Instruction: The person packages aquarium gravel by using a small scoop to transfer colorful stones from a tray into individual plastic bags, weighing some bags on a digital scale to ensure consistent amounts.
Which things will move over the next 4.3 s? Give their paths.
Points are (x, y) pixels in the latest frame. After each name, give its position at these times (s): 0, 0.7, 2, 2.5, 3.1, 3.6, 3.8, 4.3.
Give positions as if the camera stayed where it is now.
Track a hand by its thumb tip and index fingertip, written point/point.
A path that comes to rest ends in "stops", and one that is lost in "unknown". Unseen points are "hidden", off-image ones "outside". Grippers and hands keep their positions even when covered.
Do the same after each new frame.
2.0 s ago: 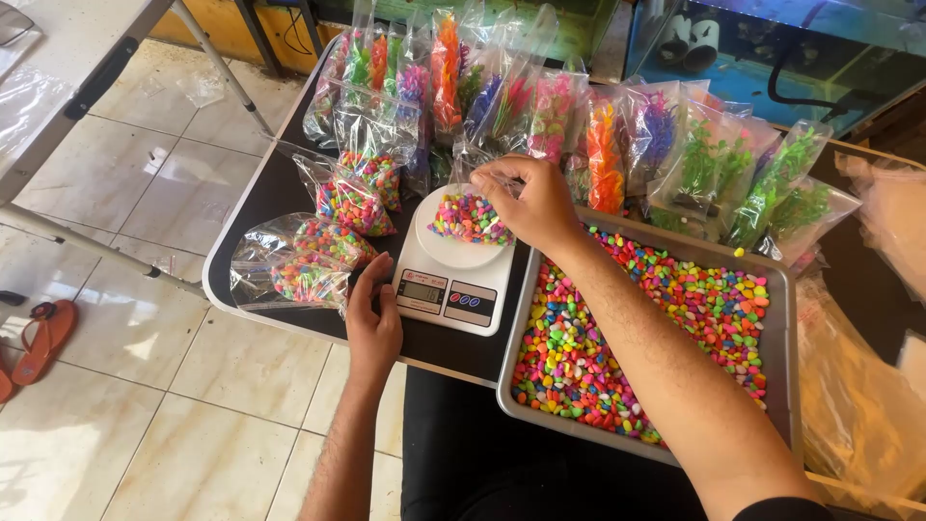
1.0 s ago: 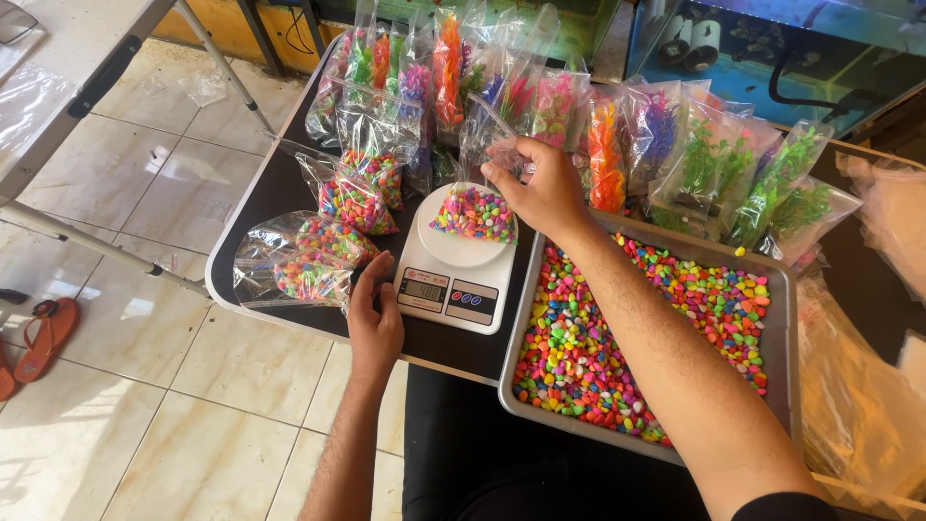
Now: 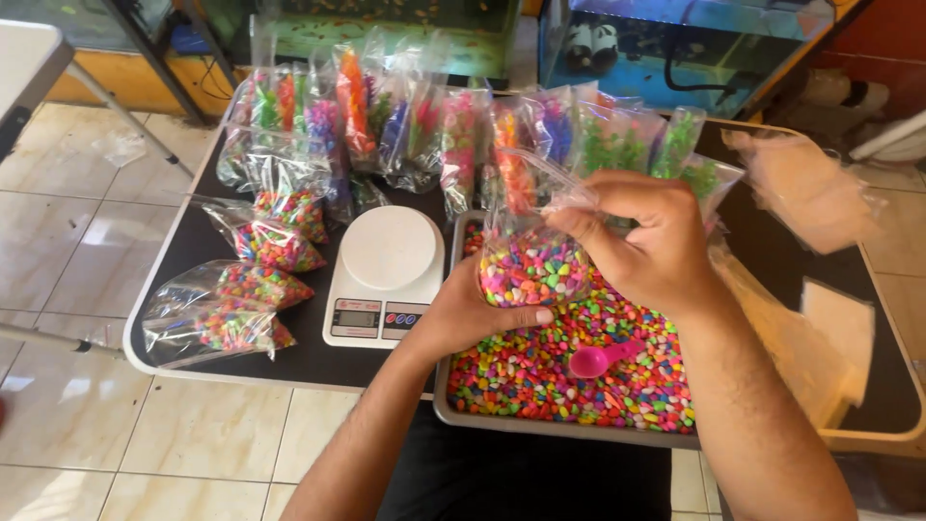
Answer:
clear plastic bag of colorful gravel: (532, 253) (529, 250) (555, 272) stops
small pink plastic scoop: (602, 357) (602, 357) (616, 341) (667, 313) (640, 220) stops
right hand: (552, 212)/(551, 215) (641, 297)/(629, 289) (639, 344)/(631, 346) (695, 312)/(677, 313) (668, 225)/(651, 220) (668, 229)/(652, 223) (666, 230)/(650, 225) (673, 226)/(658, 222)

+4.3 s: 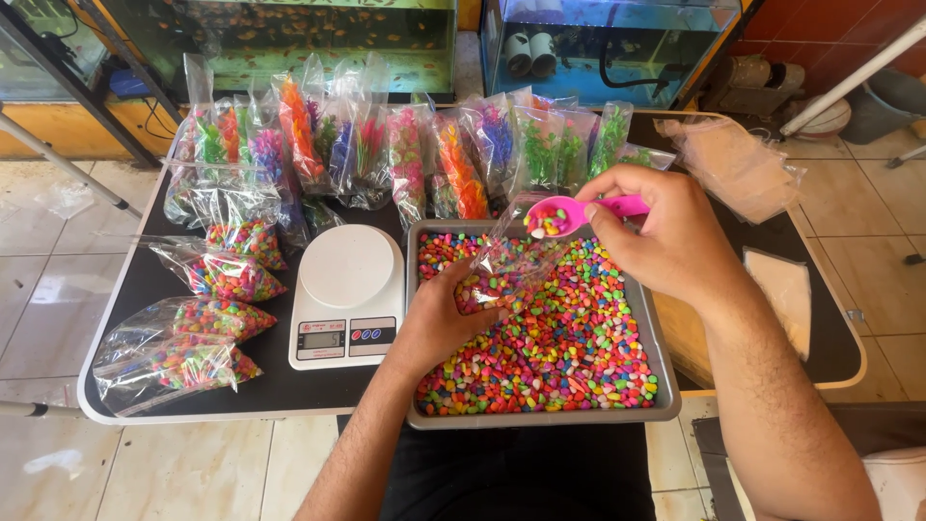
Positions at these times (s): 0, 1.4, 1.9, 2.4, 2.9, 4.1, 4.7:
clear plastic bag of colorful gravel: (508, 268) (332, 240) (330, 246) stops
small pink plastic scoop: (579, 213) (575, 324) stops
left hand: (507, 311)/(480, 257) (357, 270)/(318, 229) (349, 269)/(327, 239) (334, 257)/(299, 216) (323, 249)/(283, 219) (298, 241)/(258, 214) (298, 240)/(258, 214)
right hand: (592, 211)/(579, 209) (578, 332)/(569, 319) stops

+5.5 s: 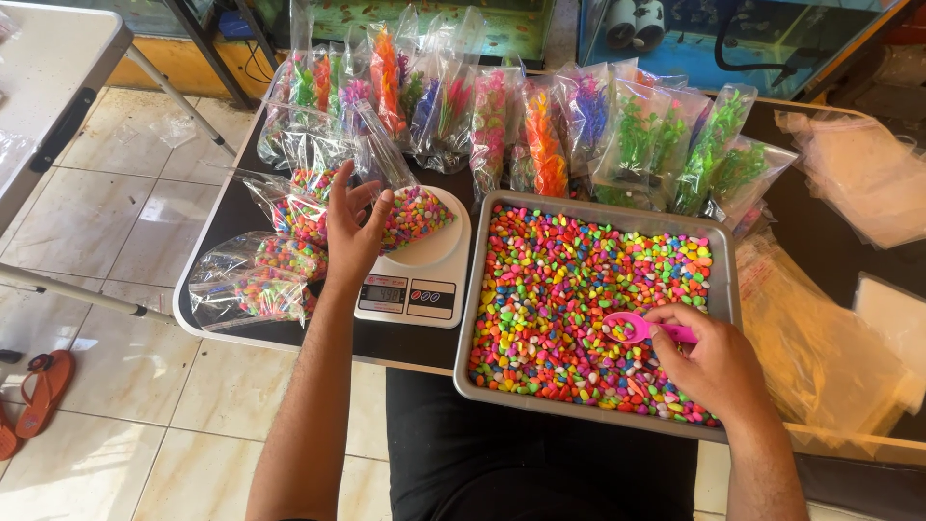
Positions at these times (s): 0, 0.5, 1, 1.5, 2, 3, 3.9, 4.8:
clear plastic bag of colorful gravel: (405, 204) (411, 203) (528, 232) (572, 273) (575, 270) (570, 272) (574, 272) (409, 199)
small pink plastic scoop: (645, 329) (648, 329) (654, 324) (686, 311) (705, 206) (677, 208) (720, 214) (648, 323)
left hand: (388, 195)/(351, 163) (387, 189)/(396, 194) (496, 227)/(498, 224) (543, 259)/(552, 264) (535, 261)/(553, 265) (535, 263)/(551, 264) (558, 275)/(560, 253) (383, 183)/(385, 189)
right hand: (654, 333)/(643, 324) (656, 332)/(644, 324) (658, 328)/(651, 315) (694, 323)/(682, 304) (716, 205)/(695, 203) (689, 205)/(668, 197) (724, 211)/(710, 203) (649, 329)/(640, 317)

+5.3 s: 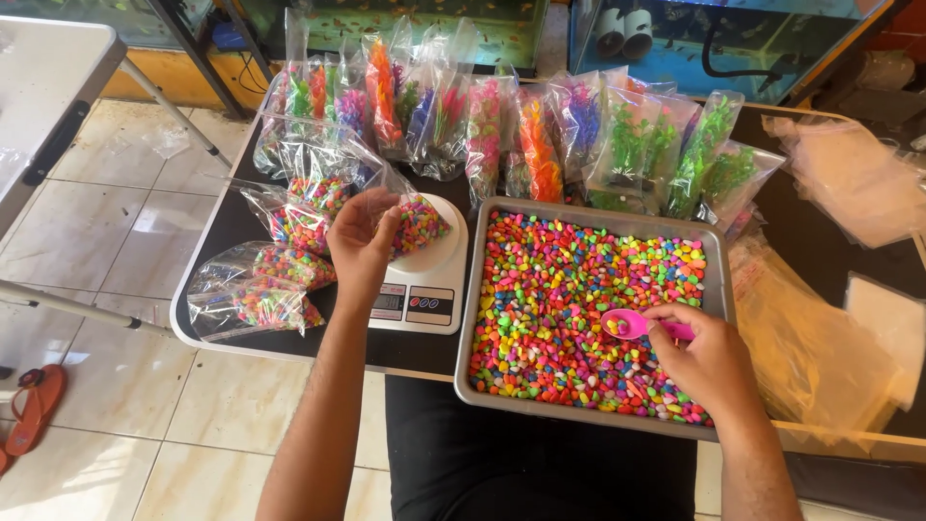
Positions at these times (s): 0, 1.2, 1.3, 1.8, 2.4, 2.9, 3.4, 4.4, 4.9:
clear plastic bag of colorful gravel: (407, 214) (404, 212) (404, 212) (404, 212) (423, 194) (610, 230) (638, 236) (645, 249) (641, 248)
left hand: (402, 206)/(390, 193) (380, 197)/(345, 175) (376, 193)/(335, 172) (375, 191)/(335, 170) (386, 180)/(385, 191) (588, 183)/(581, 194) (618, 168)/(636, 190) (636, 231)/(635, 223) (638, 215)/(645, 208)
right hand: (649, 332)/(641, 317) (648, 329)/(639, 323) (648, 330)/(639, 324) (650, 331)/(640, 323) (647, 337)/(641, 326) (642, 258)/(652, 201) (688, 221)/(686, 213) (703, 210)/(700, 213) (675, 223)/(679, 215)

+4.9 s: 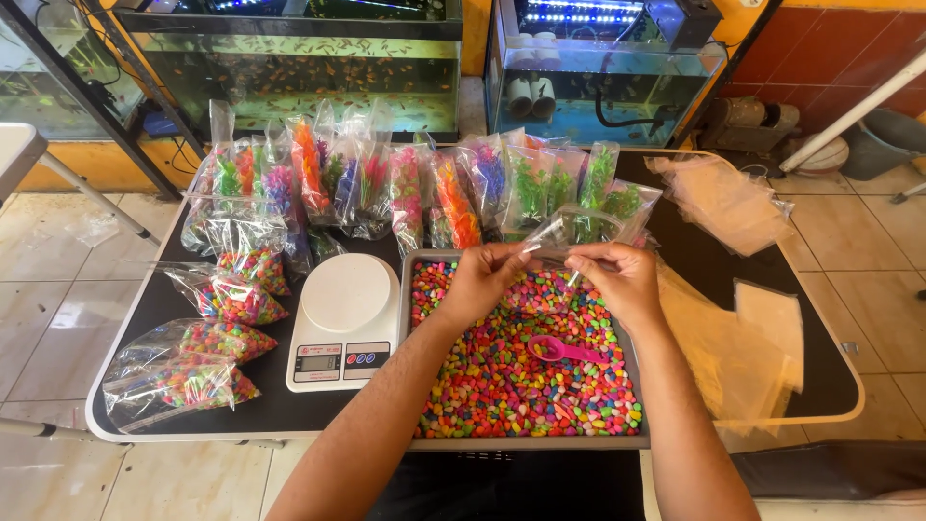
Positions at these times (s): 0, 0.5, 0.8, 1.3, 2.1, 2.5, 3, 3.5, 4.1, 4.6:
clear plastic bag of colorful gravel: (547, 282) (542, 286) (539, 286) (549, 288) (560, 283) (442, 210) (368, 212) (366, 224) stops
left hand: (536, 254)/(542, 247) (510, 243)/(528, 236) (511, 249)/(528, 260) (535, 264)/(539, 258) (539, 263)/(543, 269) (404, 188)/(413, 200) (345, 190)/(346, 200) (342, 198)/(321, 148) (532, 342)/(530, 286) (520, 346)/(523, 305)
right hand: (569, 257)/(572, 250) (580, 263)/(577, 256) (589, 265)/(578, 265) (601, 258)/(585, 262) (574, 255)/(587, 253) (582, 260)/(581, 259) (576, 265)/(575, 270) (575, 266)/(572, 270) (619, 254)/(617, 254) (664, 349)/(696, 331)

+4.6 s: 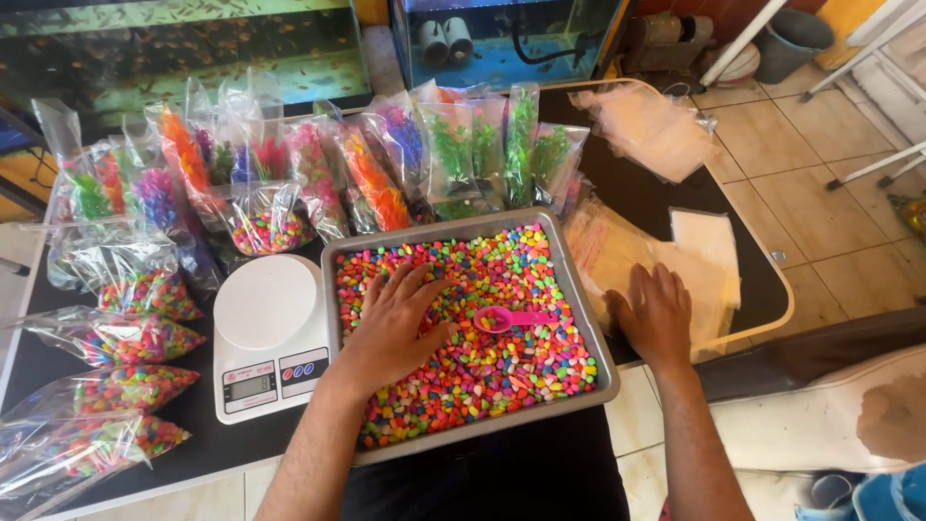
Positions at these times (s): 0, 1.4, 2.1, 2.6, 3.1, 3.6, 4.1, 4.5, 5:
small pink plastic scoop: (511, 318) (511, 318) (511, 318) (511, 318) (511, 318) (511, 318) (511, 318) (504, 315) (458, 235)
empty clear plastic bag: (651, 275) (471, 199) (468, 214) (449, 245) (443, 263) (449, 244) (438, 166) (404, 152) (342, 147)
left hand: (455, 326)/(452, 281) (429, 191)/(428, 200) (440, 202)/(440, 201) (429, 193)/(439, 170) (481, 217)/(483, 200) (421, 187)/(460, 204) (411, 190)/(414, 187) (399, 185)/(399, 186) (328, 170)/(341, 171)
right hand: (606, 293)/(634, 268) (526, 175)/(486, 191) (500, 187)/(496, 191) (492, 201)/(472, 199) (477, 215)/(466, 197) (486, 200)/(492, 197) (500, 193)/(493, 227) (516, 332)/(519, 321) (468, 257)/(463, 247)

